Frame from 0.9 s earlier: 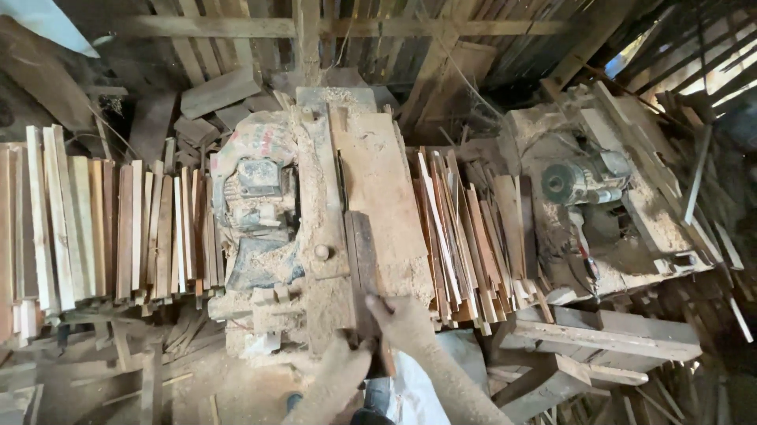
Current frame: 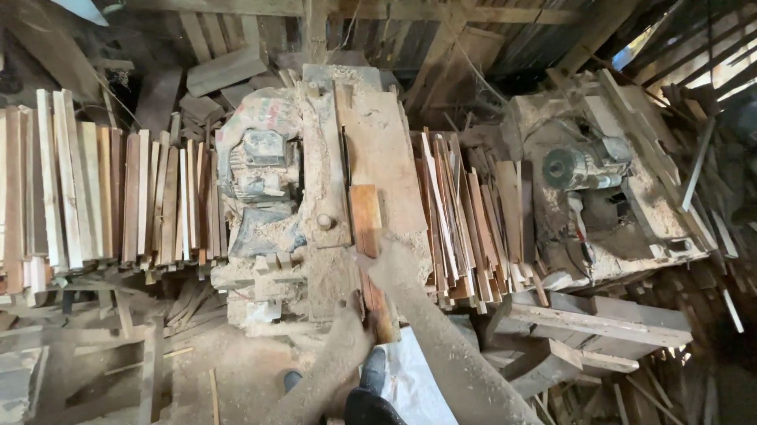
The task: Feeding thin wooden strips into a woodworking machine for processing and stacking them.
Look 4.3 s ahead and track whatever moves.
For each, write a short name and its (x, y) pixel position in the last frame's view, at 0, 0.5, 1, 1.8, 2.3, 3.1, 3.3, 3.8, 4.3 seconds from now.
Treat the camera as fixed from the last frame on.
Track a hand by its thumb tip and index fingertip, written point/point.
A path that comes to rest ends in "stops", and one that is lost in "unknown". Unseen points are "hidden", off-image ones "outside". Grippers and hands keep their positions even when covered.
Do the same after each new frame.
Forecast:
reddish-brown wooden board: (374, 262) (369, 255) (365, 239) (362, 217) (360, 204) (357, 187) (363, 200) (420, 242) (456, 228)
pale narrow wooden strip: hidden hidden hidden hidden hidden hidden hidden (401, 241) (407, 202)
left hand: (379, 312)/(361, 298) (359, 322)/(359, 287) (365, 318)/(361, 265) (361, 302)/(356, 242) (364, 291)/(356, 230) (352, 256)/(353, 210) (368, 284)/(356, 228) (401, 276)/(400, 270) (406, 239)/(398, 229)
right hand: (350, 252)/(378, 252) (344, 245)/(367, 234) (341, 227)/(360, 213) (339, 206)/(363, 187) (338, 192)/(361, 177) (351, 194)/(359, 195) (356, 216)/(361, 223) (426, 242)/(432, 249) (463, 222)/(460, 224)

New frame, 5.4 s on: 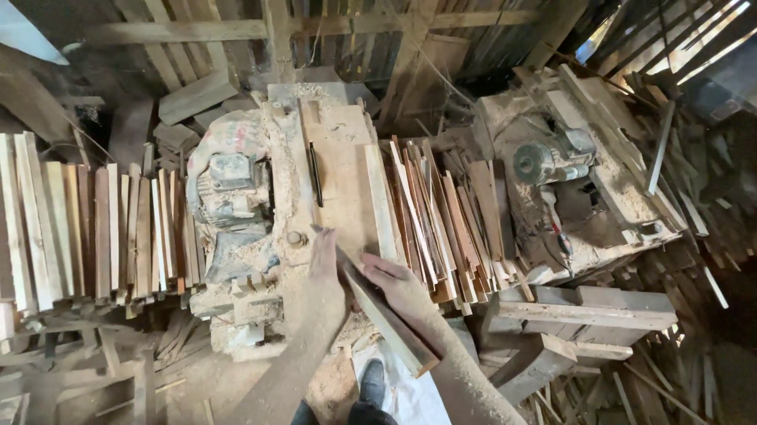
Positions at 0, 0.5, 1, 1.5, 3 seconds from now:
reddish-brown wooden board: (376, 302) (339, 274) (331, 263) (336, 262) (327, 208)
left hand: (364, 275)/(361, 259) (332, 324)/(340, 314) (367, 333)/(344, 313) (341, 338)/(348, 294) (327, 274)/(328, 256)
right hand: (362, 271)/(360, 257) (328, 257)/(339, 255) (334, 254)/(338, 271) (326, 249)/(333, 260) (311, 226)/(327, 231)

